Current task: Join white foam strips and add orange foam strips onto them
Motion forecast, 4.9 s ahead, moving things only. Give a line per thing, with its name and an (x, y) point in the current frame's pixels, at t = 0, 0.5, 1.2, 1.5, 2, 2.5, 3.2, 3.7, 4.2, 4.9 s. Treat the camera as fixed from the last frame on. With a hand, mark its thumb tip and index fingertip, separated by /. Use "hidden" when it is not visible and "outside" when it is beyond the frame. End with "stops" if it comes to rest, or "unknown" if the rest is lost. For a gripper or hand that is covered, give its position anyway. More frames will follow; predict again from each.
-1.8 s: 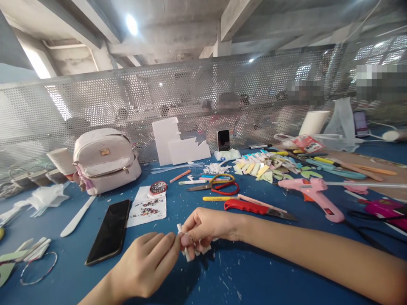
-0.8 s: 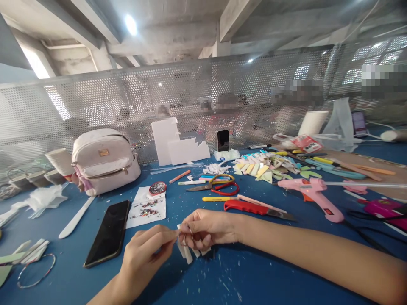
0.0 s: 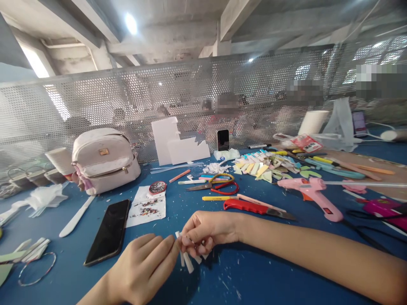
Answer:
left hand: (166, 264)/(181, 249) (171, 235)/(179, 237) (173, 235)/(179, 236) (175, 237)/(180, 239) (180, 232)/(179, 239) (185, 229)/(177, 239) (185, 229)/(178, 239) (185, 226)/(180, 237) (184, 224)/(177, 237) (181, 225)/(177, 236)
right hand: (183, 244)/(183, 252) (180, 243)/(183, 240) (181, 230)/(185, 228) (183, 230)/(187, 227) (184, 229)/(185, 229) stops

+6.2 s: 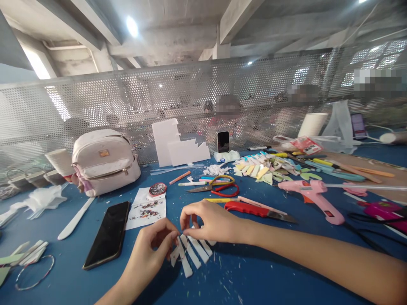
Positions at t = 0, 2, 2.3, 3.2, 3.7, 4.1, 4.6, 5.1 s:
white foam strips with thin wire loop: (191, 252) (195, 240) stops
pink hot glue gun: (313, 194) (271, 199) (229, 208) (223, 206) stops
left hand: (179, 228)/(177, 241) (183, 220)/(180, 232) (181, 222)/(180, 232) (181, 222)/(180, 233) (181, 220)/(179, 231) (180, 222)/(179, 233) (181, 219)/(179, 232) (181, 216)/(178, 230)
right hand: (187, 234)/(185, 231) (265, 199)/(277, 222) (229, 209)/(243, 229) (222, 208)/(235, 227) (223, 208)/(239, 227) (221, 206)/(232, 226) (220, 205)/(231, 224) (222, 208)/(227, 226)

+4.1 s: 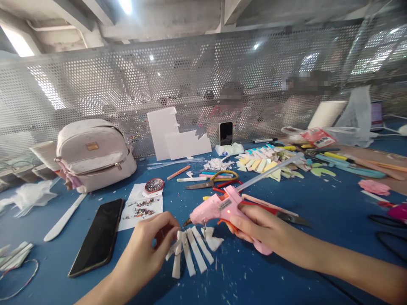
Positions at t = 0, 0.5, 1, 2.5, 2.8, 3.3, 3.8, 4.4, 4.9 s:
pink hot glue gun: (228, 212) (228, 211) (227, 212) (226, 213) (225, 214) (227, 214) (227, 214) (290, 178) (320, 195)
left hand: (177, 227)/(176, 239) (178, 224)/(176, 239) (178, 220)/(174, 236) (182, 219)/(175, 235) (182, 219)/(176, 235) (180, 219)/(175, 234) stops
right hand: (227, 212)/(239, 233) (226, 210)/(237, 232) (228, 215)/(233, 234) (226, 214)/(233, 234) (225, 216)/(233, 234) (226, 215)/(231, 234) (226, 215)/(233, 234) (286, 185)/(289, 201) (309, 194)/(309, 208)

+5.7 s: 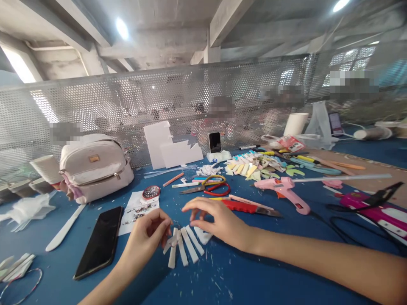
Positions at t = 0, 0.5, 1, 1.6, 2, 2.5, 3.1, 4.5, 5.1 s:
left hand: (174, 217)/(169, 230) (175, 220)/(172, 235) (176, 221)/(172, 234) (176, 224)/(174, 237) (177, 225)/(174, 239) (176, 229)/(175, 240) (176, 228)/(175, 239) stops
right hand: (192, 223)/(183, 215) (174, 230)/(176, 228) (178, 224)/(179, 228) (177, 224)/(179, 226) (179, 224)/(180, 226) stops

